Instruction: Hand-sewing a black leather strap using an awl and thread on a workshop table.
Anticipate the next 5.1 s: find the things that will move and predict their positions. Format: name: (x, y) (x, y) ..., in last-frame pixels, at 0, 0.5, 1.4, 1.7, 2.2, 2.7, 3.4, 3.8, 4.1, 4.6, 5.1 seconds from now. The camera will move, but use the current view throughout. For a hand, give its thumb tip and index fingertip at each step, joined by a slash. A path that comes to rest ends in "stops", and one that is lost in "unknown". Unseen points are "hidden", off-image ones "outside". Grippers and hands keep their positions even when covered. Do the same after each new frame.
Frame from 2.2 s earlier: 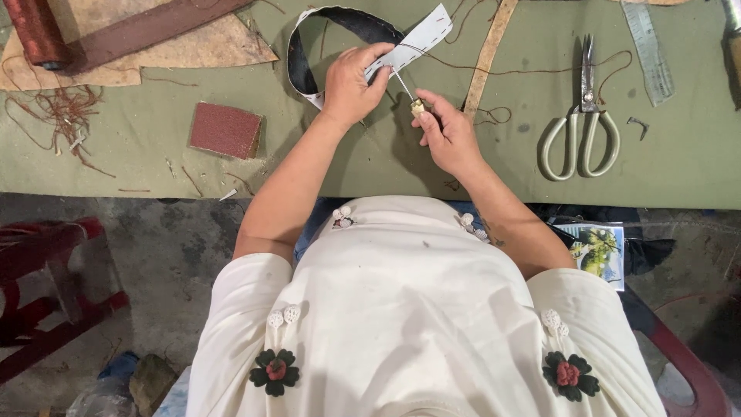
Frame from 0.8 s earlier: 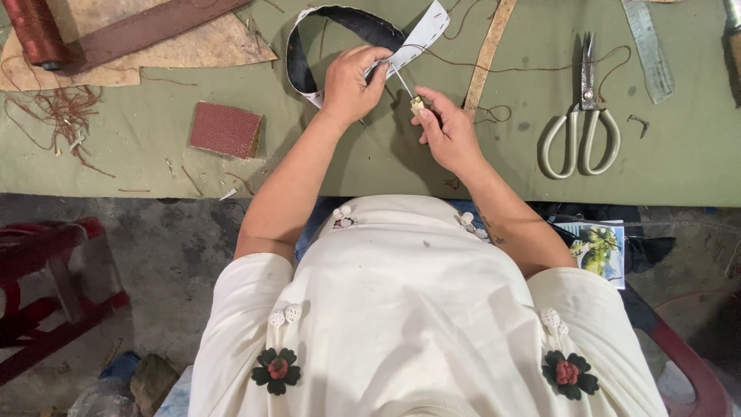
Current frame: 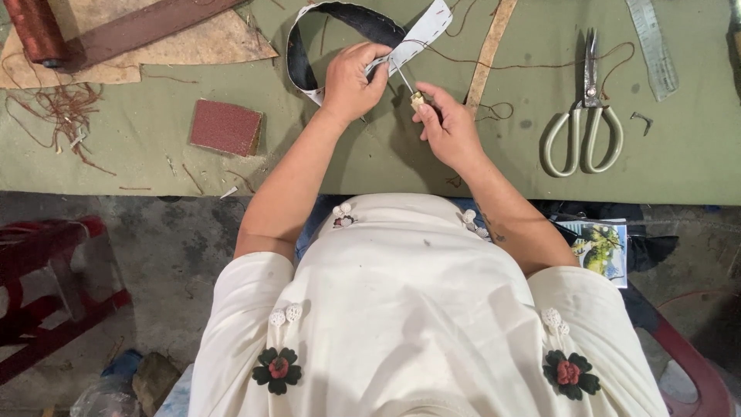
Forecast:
left hand: (385, 63)/(390, 55) (380, 58)/(390, 52) (381, 57)/(389, 50) (380, 57)/(388, 51) (378, 57)/(384, 53) (382, 51)/(382, 60) (382, 49)/(381, 57) (386, 49)/(383, 50) stops
right hand: (422, 106)/(416, 85) (419, 100)/(409, 79) (419, 102)/(409, 82) (420, 102)/(409, 82) (415, 98)/(405, 77) (415, 101)/(407, 80) (417, 99)/(409, 78) (417, 98)/(411, 78) (418, 98)/(414, 70) (415, 101)/(408, 76) (412, 101)/(404, 77)

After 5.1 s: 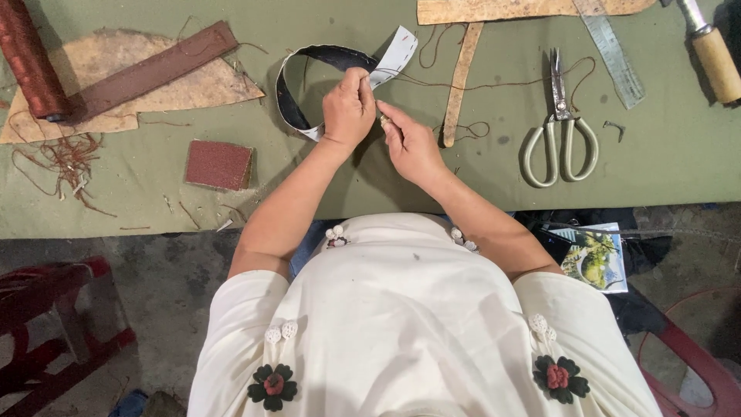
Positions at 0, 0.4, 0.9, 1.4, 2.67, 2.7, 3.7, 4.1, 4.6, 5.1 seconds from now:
brown sewing thread: (498, 85) (498, 85) (498, 85) (498, 85) (498, 85) (498, 85) (492, 93) (488, 95) stops
left hand: (363, 80)/(366, 80) (369, 87)/(371, 85) (361, 92)/(362, 89) (368, 94)/(368, 97) (368, 103)/(363, 97) (371, 105)/(363, 96) (366, 79)/(366, 85) (372, 80)/(372, 85) (365, 123)/(367, 91) (365, 101)/(363, 91)
right hand: (389, 127)/(380, 105) (383, 112)/(376, 91) (385, 116)/(379, 94) (380, 113)/(376, 106) (388, 122)/(381, 94) (388, 123)/(381, 94) (382, 125)/(374, 101) stops

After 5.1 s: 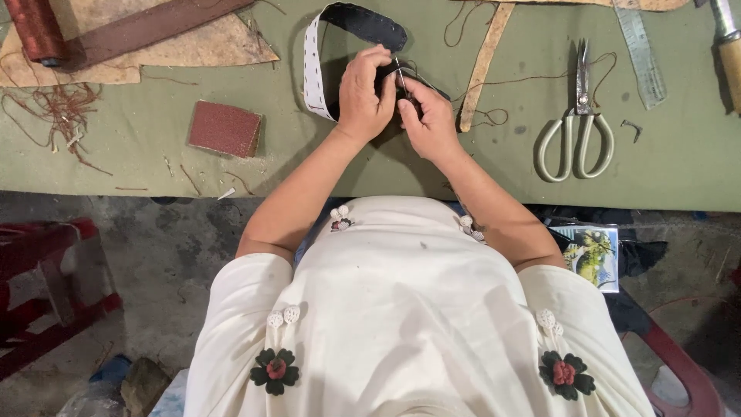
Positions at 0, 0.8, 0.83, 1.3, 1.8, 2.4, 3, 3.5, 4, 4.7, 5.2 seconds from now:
wooden-handled awl: (410, 100) (410, 104) (410, 104) (408, 103) (414, 110) (417, 113) (417, 120) (416, 117) (414, 120) (412, 121) (438, 110)
brown sewing thread: (509, 81) (511, 78) (511, 78) (501, 65) (498, 64) (495, 64) (497, 64) (494, 67) (492, 65) (460, 32) (448, 42)
left hand: (388, 74)/(388, 62) (390, 71)/(389, 69) (390, 71)/(389, 69) (384, 63)/(381, 72) (386, 65)/(383, 74) (387, 67)/(383, 74) (388, 69)/(385, 75) (385, 67)/(381, 74) (383, 67)/(381, 76) (368, 47)/(372, 59) (382, 65)/(384, 73)
right hand: (405, 102)/(395, 77) (396, 109)/(401, 76) (396, 109)/(401, 76) (396, 107)/(398, 75) (402, 115)/(402, 83) (406, 118)/(405, 86) (408, 118)/(401, 96) (407, 120)/(404, 89) (405, 122)/(401, 97) (402, 126)/(400, 98) (420, 110)/(424, 90)

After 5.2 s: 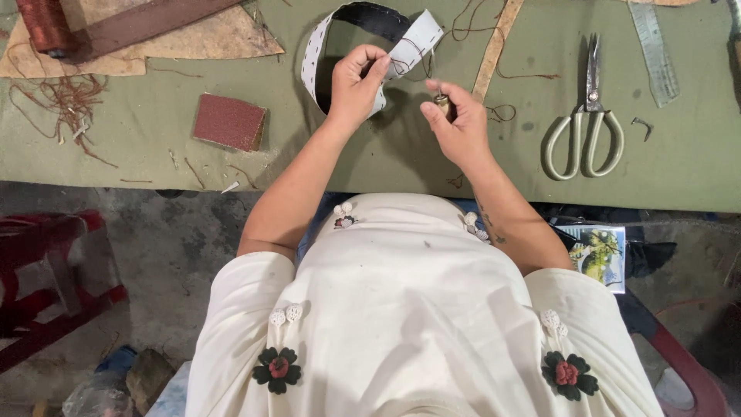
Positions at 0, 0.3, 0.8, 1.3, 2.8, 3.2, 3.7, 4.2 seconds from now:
wooden-handled awl: (442, 104) (425, 77) (437, 84) (438, 92) (518, 113) (638, 96) (581, 96) (482, 120)
brown sewing thread: (454, 35) (453, 34) (428, 53) (416, 66) (457, 51) (530, 42) (499, 71) (505, 71)
left hand: (386, 58)/(388, 67) (392, 64)/(391, 70) (393, 67)/(393, 72) (393, 65)/(393, 71) (398, 71)/(395, 78) stops
right hand: (425, 104)/(429, 84) (402, 82)/(413, 72) (414, 66)/(411, 70) (410, 83)/(411, 79) (536, 82)/(521, 24) (705, 69)/outside (609, 47)/(598, 30) (470, 88)/(473, 68)

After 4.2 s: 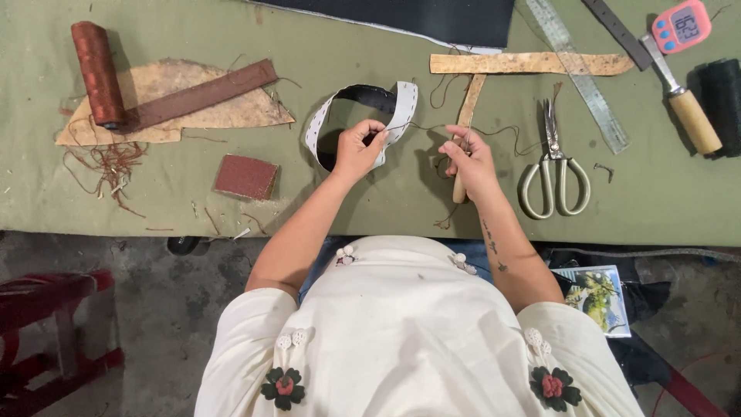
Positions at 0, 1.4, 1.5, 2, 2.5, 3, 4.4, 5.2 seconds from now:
black leather strap with white backing: (315, 137) (314, 135) (314, 133) (314, 133) (374, 65) (403, 101) (364, 132) (405, 44)
wooden-handled awl: (461, 168) (464, 164) (463, 164) (463, 163) (464, 163) (464, 164) (435, 166) (436, 166)
brown sewing thread: (475, 129) (469, 131) (471, 130) (471, 130) (452, 116) (458, 108) (472, 116) (478, 122)
left hand: (385, 132)/(385, 130) (385, 132)/(385, 130) (385, 133)/(385, 131) (385, 132)/(386, 127) (376, 45)/(385, 36) (411, 66)/(427, 72) (350, 146)/(342, 116) (379, 25)/outside
right hand: (448, 143)/(449, 128) (451, 143)/(451, 130) (451, 143)/(451, 130) (451, 142)/(452, 129) (452, 143)/(452, 129) (454, 143)/(453, 129) (411, 152)/(417, 133) (417, 149)/(418, 134)

